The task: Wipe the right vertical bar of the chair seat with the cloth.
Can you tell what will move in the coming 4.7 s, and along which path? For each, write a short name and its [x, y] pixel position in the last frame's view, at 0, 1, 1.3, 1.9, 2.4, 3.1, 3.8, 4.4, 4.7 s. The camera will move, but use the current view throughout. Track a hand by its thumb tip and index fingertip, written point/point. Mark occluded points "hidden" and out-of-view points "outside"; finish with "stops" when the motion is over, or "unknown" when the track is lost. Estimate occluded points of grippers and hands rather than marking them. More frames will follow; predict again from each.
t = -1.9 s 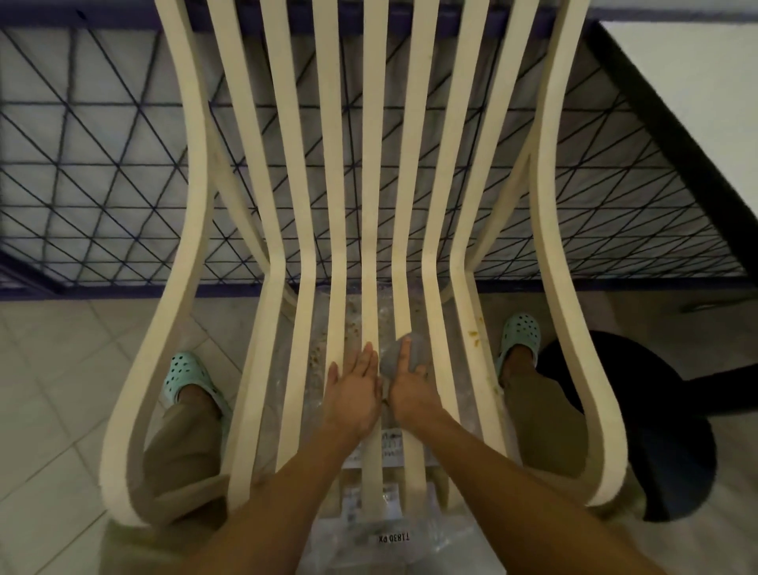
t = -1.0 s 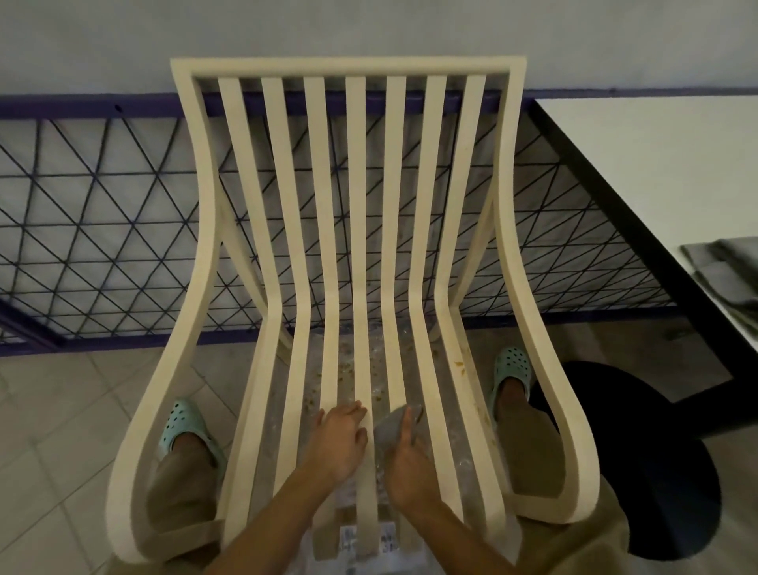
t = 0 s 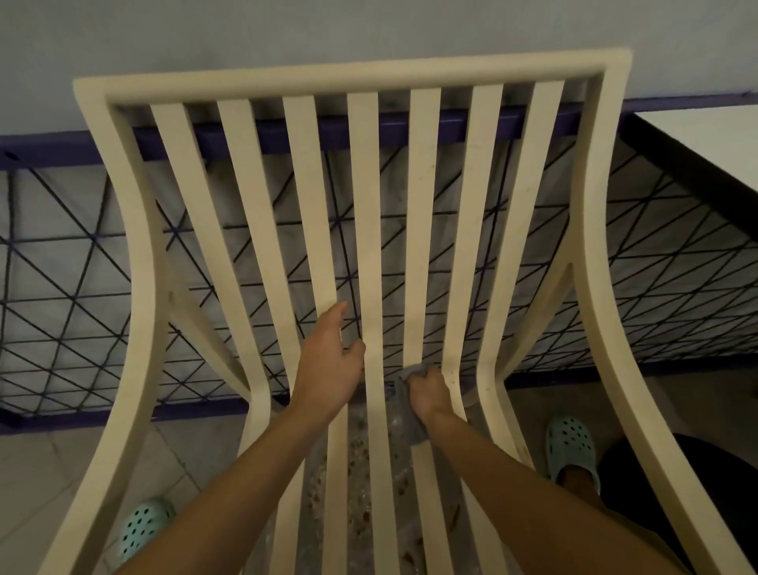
small grey cloth: [413, 401] [413, 193] [417, 181] [419, 165] [429, 225] [411, 207] [425, 166] [412, 331] [415, 371]
left hand: [356, 336]/[346, 298] [376, 213]/[377, 193] [362, 187]/[350, 183] [369, 195]/[352, 190] [367, 190]/[351, 187] [354, 190]/[354, 190] [351, 196]/[353, 197] [356, 266]/[363, 271] [356, 314]/[374, 322]
right hand: [415, 377]/[412, 377] [421, 155]/[418, 151] [429, 138]/[420, 141] [432, 111]/[429, 137] [430, 186]/[422, 198] [408, 193]/[393, 183] [432, 154]/[419, 148] [415, 319]/[397, 315] [418, 369]/[417, 373]

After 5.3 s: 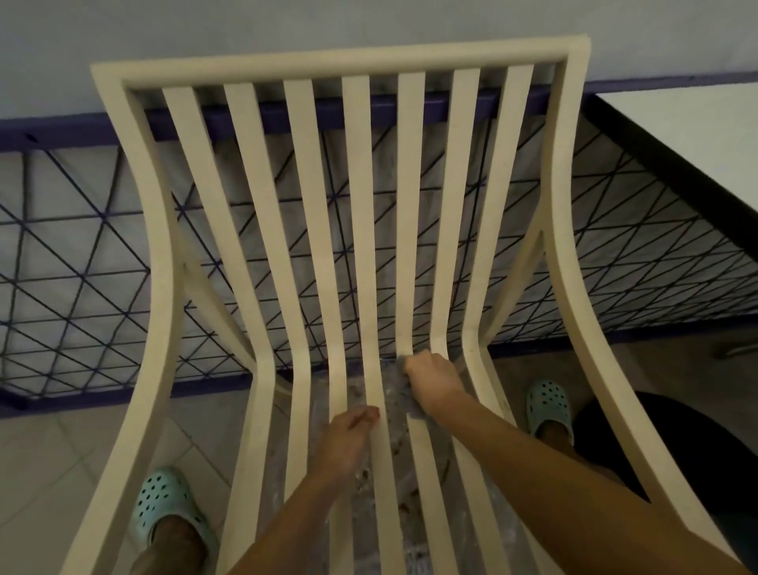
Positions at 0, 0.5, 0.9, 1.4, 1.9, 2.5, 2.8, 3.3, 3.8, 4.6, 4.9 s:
small grey cloth: [407, 389] [425, 504] outside outside outside outside outside outside outside outside outside
left hand: [378, 409]/[383, 410] [412, 526]/[397, 478] outside outside outside outside outside outside outside outside outside
right hand: [417, 371]/[412, 376] [444, 492]/[434, 498] [444, 565]/[436, 554] outside outside outside outside outside/[548, 554] outside outside/[507, 532] outside/[504, 551]

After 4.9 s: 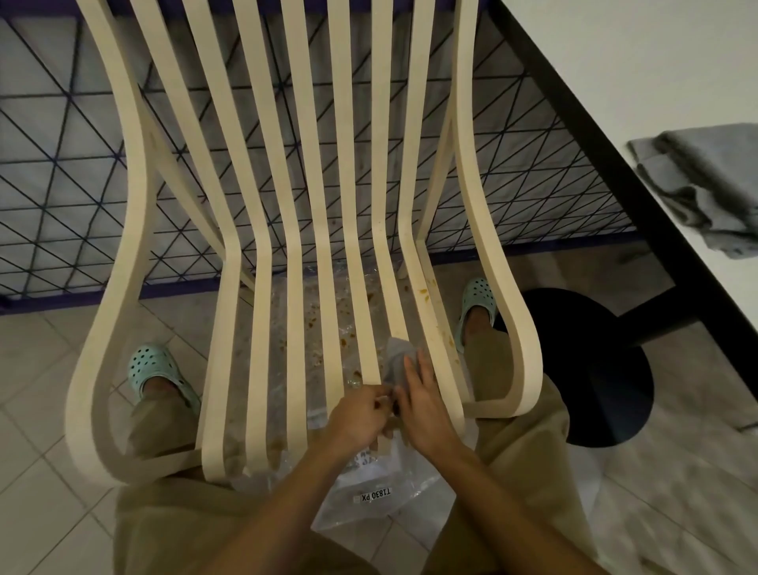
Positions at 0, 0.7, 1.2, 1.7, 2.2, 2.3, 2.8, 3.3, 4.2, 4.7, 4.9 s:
small grey cloth: [402, 370] [396, 337] [391, 302] [382, 267] [379, 247] [379, 246] [389, 303] [401, 365] [397, 340] [385, 287] [380, 264]
left hand: [388, 399]/[402, 396] [350, 337]/[345, 309] [367, 300]/[356, 274] [364, 283]/[355, 262] [363, 285]/[356, 261] [362, 285]/[355, 262] [368, 315]/[359, 288] [377, 379]/[363, 343] [377, 355]/[366, 320] [368, 302]/[361, 274] [365, 289]/[357, 260]
right hand: [397, 381]/[407, 349] [393, 359]/[406, 317] [391, 324]/[400, 284] [381, 288]/[393, 250] [374, 268]/[384, 231] [373, 261]/[388, 230] [386, 317]/[397, 286] [400, 387]/[412, 345] [398, 362]/[409, 319] [379, 298]/[398, 266] [380, 272]/[397, 242]

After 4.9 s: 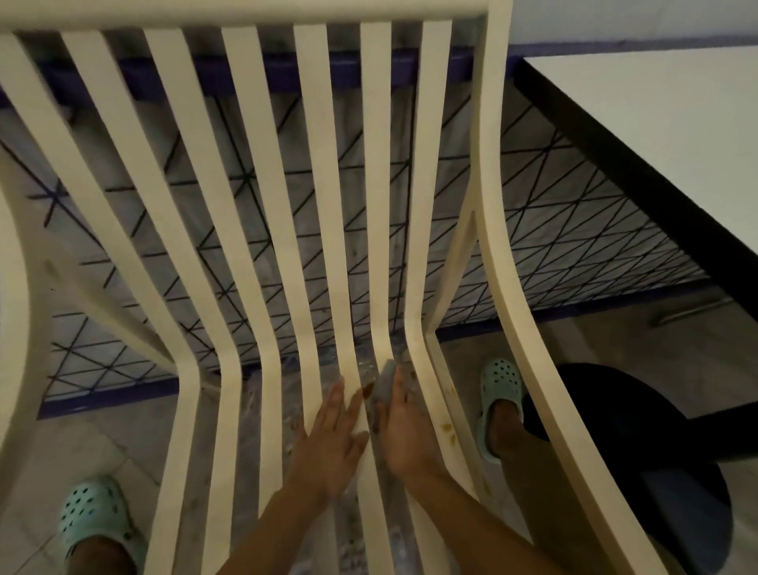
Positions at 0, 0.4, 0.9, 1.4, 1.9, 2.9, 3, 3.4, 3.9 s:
small grey cloth: [384, 387] [379, 351] [377, 319] [372, 202] [369, 129] [372, 131] [368, 153] [370, 177] [360, 139]
left hand: [366, 426]/[353, 383] [363, 393]/[346, 356] [365, 398]/[350, 358] [368, 400]/[350, 359] [370, 392]/[352, 352] [365, 385]/[352, 351] [363, 387]/[351, 353] [362, 390]/[350, 356] [360, 392]/[347, 357]
right hand: [384, 397]/[404, 355] [376, 349]/[388, 335] [379, 306]/[375, 306] [376, 170]/[375, 171] [381, 72]/[373, 89] [383, 104]/[363, 121] [380, 131]/[367, 138] [379, 148]/[365, 153] [378, 121]/[373, 132]

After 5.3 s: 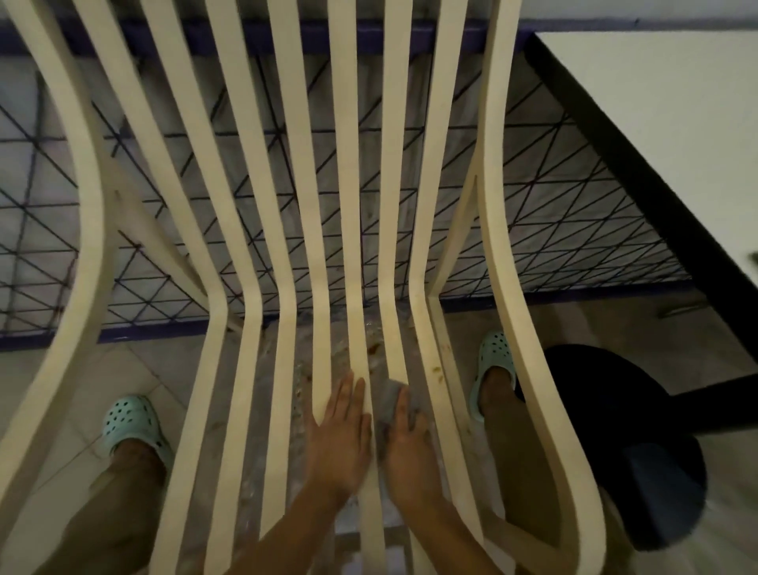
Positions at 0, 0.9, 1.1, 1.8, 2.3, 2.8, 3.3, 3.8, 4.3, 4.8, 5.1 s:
small grey cloth: [392, 407] [444, 495] [447, 475] [439, 419] [430, 371] [416, 316] [412, 293] [430, 374] [448, 483] [448, 458] [440, 422]
left hand: [366, 412]/[359, 375] [367, 493]/[365, 452] [370, 485]/[366, 444] [381, 417]/[365, 374] [375, 386]/[361, 350] [374, 388]/[359, 348] [375, 388]/[359, 346] [374, 391]/[359, 353] [384, 452]/[359, 406] [381, 444]/[360, 399] [373, 406]/[355, 365]
right hand: [387, 428]/[408, 384] [438, 485]/[468, 440] [444, 476]/[472, 439] [436, 429]/[454, 391] [426, 381]/[448, 349] [416, 325]/[432, 299] [408, 293]/[422, 291] [432, 368]/[437, 381] [445, 480]/[454, 481] [446, 455]/[452, 461] [444, 418]/[448, 426]

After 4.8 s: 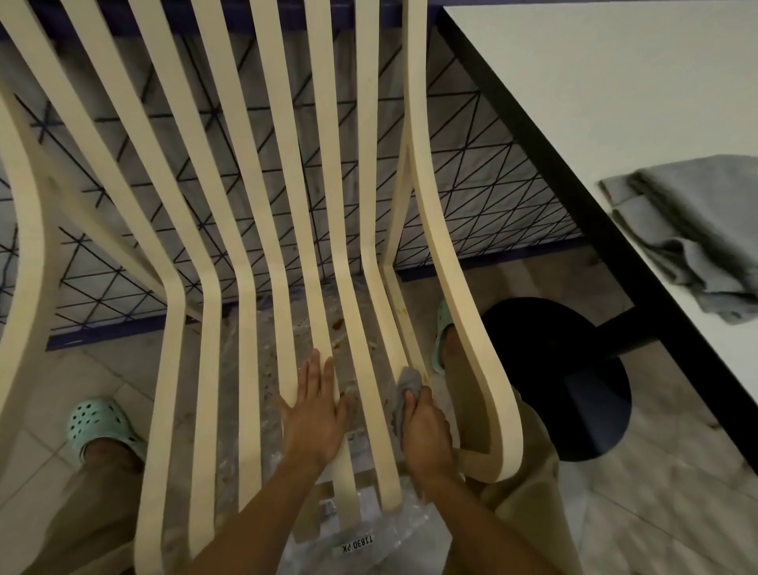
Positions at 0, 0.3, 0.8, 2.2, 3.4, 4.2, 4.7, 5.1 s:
small grey cloth: [407, 395] [398, 367] [389, 325] [364, 198] [367, 85] [409, 251] [392, 287] hidden
left hand: [348, 390]/[325, 356] [338, 361]/[318, 328] [335, 350]/[317, 320] [335, 349]/[316, 317] [335, 348]/[317, 316] [337, 350]/[317, 319] [336, 349]/[314, 315] [334, 349]/[319, 321]
right hand: [404, 391]/[412, 398] [400, 362]/[406, 370] [391, 323]/[397, 334] [369, 184]/[367, 180] [369, 75]/[363, 77] [410, 253]/[409, 248] [388, 289]/[384, 283] unknown

